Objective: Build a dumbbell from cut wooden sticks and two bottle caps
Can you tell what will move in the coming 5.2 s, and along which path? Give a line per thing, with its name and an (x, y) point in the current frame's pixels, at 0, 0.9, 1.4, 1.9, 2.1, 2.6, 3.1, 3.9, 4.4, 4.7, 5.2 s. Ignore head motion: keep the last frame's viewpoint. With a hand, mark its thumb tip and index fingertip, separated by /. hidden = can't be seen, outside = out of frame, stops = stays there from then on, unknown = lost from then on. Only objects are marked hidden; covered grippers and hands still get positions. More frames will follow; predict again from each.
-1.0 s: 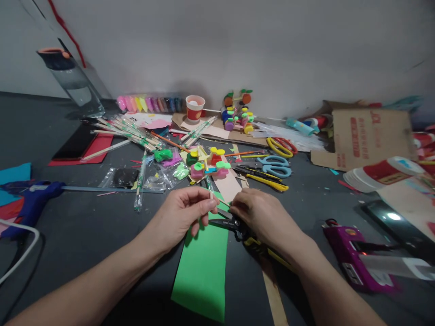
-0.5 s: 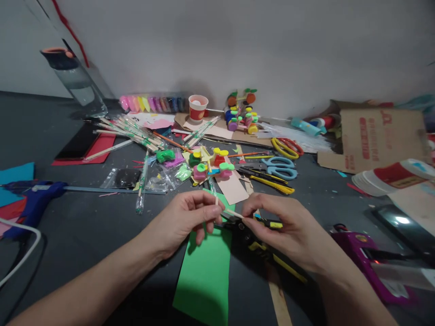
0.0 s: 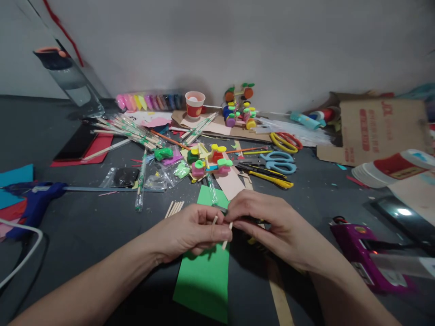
black and yellow snips: (256, 239) (260, 236) (250, 225) (250, 223) (252, 226) (254, 229) (252, 232) (255, 235) (253, 233) (253, 233) (255, 230)
longer wooden stick: (228, 235) (205, 194) (206, 192) (214, 197) (219, 201) (219, 202) (219, 203) (218, 206) (217, 202) (214, 203) hidden
left hand: (244, 231)/(224, 237) (214, 193)/(209, 195) (215, 191)/(206, 190) (222, 200)/(223, 203) (218, 206)/(226, 213) (218, 203)/(229, 210) (219, 204)/(225, 219) (216, 204)/(214, 225) (216, 201)/(223, 211) (215, 200)/(221, 214) (217, 201)/(224, 216)
right hand: (234, 220)/(226, 224) (276, 244)/(260, 217) (253, 232)/(241, 206) (249, 229)/(242, 212) (251, 231)/(246, 221) (256, 241)/(245, 217) (257, 235)/(255, 235) (259, 241)/(253, 236) (253, 242)/(243, 227) (256, 238)/(253, 237) (252, 238)/(250, 232)

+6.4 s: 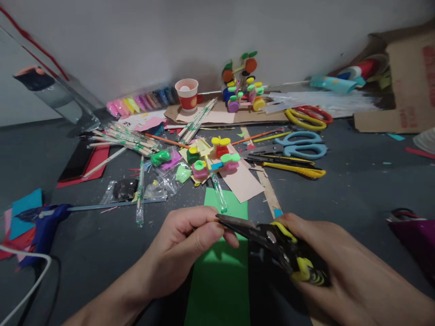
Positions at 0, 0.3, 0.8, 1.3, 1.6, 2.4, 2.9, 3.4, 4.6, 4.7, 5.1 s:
black and yellow snips: (285, 250) (281, 220) (275, 219) (331, 227) stops
longer wooden stick: hidden (219, 210) (212, 221) (216, 237) (216, 232) (253, 239) (255, 227) (256, 229) (252, 234) stops
short wooden stick: hidden hidden (209, 244) hidden hidden (245, 247) (249, 242) (251, 250) (246, 250) stops
left hand: (224, 219)/(236, 247) (217, 211)/(230, 221) (218, 205)/(225, 215) (220, 209)/(233, 214) (203, 195)/(228, 197) (246, 249)/(246, 266) (254, 252)/(263, 247) (255, 261)/(261, 269) (256, 265)/(249, 276) (253, 262)/(247, 277) (257, 264)/(257, 270)
right hand: (287, 258)/(287, 260) (280, 231)/(281, 228) (276, 229)/(265, 207) (228, 243)/(224, 238) (219, 233)/(226, 250) (241, 244)/(240, 250) (248, 221)/(255, 229) (243, 235)/(255, 246) stops

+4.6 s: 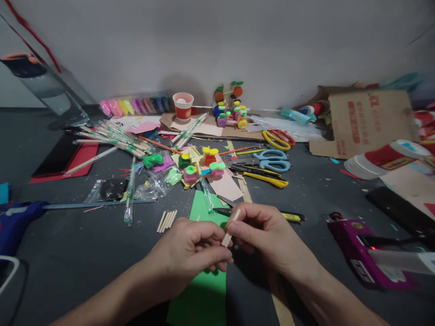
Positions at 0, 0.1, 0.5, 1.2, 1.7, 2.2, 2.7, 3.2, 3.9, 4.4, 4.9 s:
black and yellow snips: (284, 216) (284, 216) (284, 216) (263, 230) (272, 244) (269, 248) (269, 248) (269, 249) (274, 245) (248, 232) (242, 233)
longer wooden stick: (232, 225) (232, 225) (232, 225) (224, 217) (224, 218) (226, 221) (225, 222) (225, 223) (229, 216) (204, 207) (208, 206)
short wooden stick: (227, 240) (227, 241) (227, 240) (223, 227) (223, 227) (222, 234) (222, 235) (221, 236) (221, 231) hidden hidden
left hand: (234, 251)/(228, 261) (232, 249)/(227, 262) (235, 249)/(235, 256) (233, 230)/(226, 244) (228, 234)/(224, 246) (230, 238)/(225, 254) (229, 241)/(223, 255) (228, 241)/(223, 257) (229, 244)/(225, 250) (202, 212)/(201, 225) (199, 210)/(194, 233)
right hand: (223, 225)/(233, 236) (224, 224)/(234, 235) (224, 225)/(234, 236) (267, 243)/(259, 211) (287, 255)/(263, 224) (279, 260)/(249, 231) (277, 262)/(247, 235) (270, 261)/(248, 234) (278, 257)/(255, 230) (258, 244)/(236, 218) (249, 243)/(232, 226)

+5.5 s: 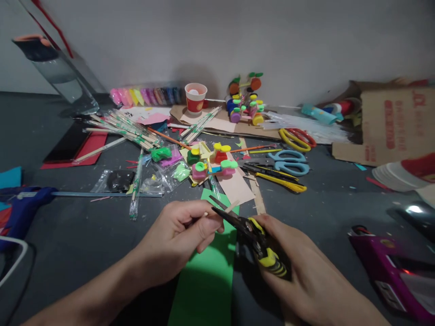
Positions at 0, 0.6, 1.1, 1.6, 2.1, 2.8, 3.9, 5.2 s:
black and yellow snips: (258, 243) (257, 241) (257, 240) (260, 246) (259, 242) (260, 244) (262, 246) (286, 222)
longer wooden stick: (224, 210) (226, 210) (226, 209) (232, 215) (229, 213) (230, 212) (233, 213) (223, 206)
left hand: (220, 218)/(220, 236) (210, 215)/(216, 238) (216, 217)/(220, 235) (225, 219)/(226, 241) (218, 220)/(225, 234) (222, 220)/(227, 233) (225, 221)/(227, 238) (215, 211)/(218, 221)
right hand: (264, 253)/(247, 230) (261, 253)/(251, 239) (259, 250)/(251, 239) (264, 256)/(250, 239) (260, 251)/(253, 240) (262, 252)/(255, 243) (263, 253)/(255, 242) (271, 236)/(274, 210)

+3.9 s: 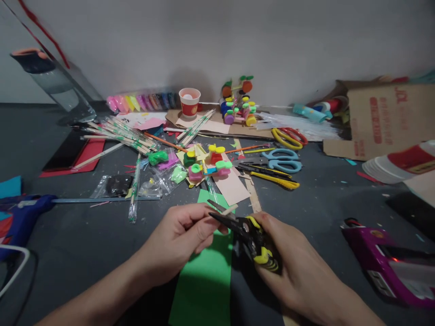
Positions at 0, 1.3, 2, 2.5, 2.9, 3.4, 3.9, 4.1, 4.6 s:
black and yellow snips: (254, 240) (277, 217) (296, 235) (296, 235) (296, 235) (270, 225) (248, 220) (251, 223) (253, 227)
longer wooden stick: (226, 211) (217, 204) (222, 219) (224, 229) (218, 211) (215, 215) (217, 219) (221, 222) (222, 222)
left hand: (219, 219)/(221, 235) (209, 210)/(213, 219) (220, 227)/(214, 240) (218, 228)/(212, 241) (217, 216)/(220, 225) (215, 219)/(219, 225) (214, 217)/(225, 222) (216, 220)/(229, 226) (214, 220)/(227, 232)
right hand: (258, 248)/(250, 238) (266, 232)/(268, 207) (238, 225)/(225, 229) (242, 217)/(235, 227) (245, 205)/(236, 192) (280, 233)/(270, 206) (252, 240)/(237, 207) (252, 242)/(236, 214) (251, 245)/(238, 219)

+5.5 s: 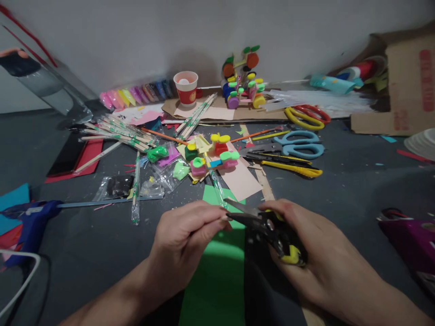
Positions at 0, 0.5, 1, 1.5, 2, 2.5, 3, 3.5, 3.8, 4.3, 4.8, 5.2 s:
black and yellow snips: (277, 234) (277, 245) (277, 244) (273, 250) (276, 245) (278, 247) (274, 248) (280, 246) (274, 247) (275, 249) (290, 245) (279, 250)
left hand: (221, 218)/(235, 229) (219, 225)/(237, 236) (217, 220)/(232, 226) (216, 220)/(232, 230) (218, 224)/(237, 230) (221, 221)/(227, 240) (215, 219)/(229, 227) (218, 219)/(229, 229) (218, 219)/(234, 227) (218, 220)/(233, 232) (221, 220)/(237, 231) (217, 220)/(232, 228)
right hand: (274, 240)/(259, 219) (275, 250)/(258, 229) (270, 248)/(255, 226) (269, 251)/(257, 240) (268, 249)/(253, 220) (276, 248)/(259, 231) (265, 253)/(251, 228) (274, 248)/(257, 231) (267, 252)/(253, 227) (267, 252)/(252, 230) (274, 248)/(261, 224) (273, 253)/(262, 241)

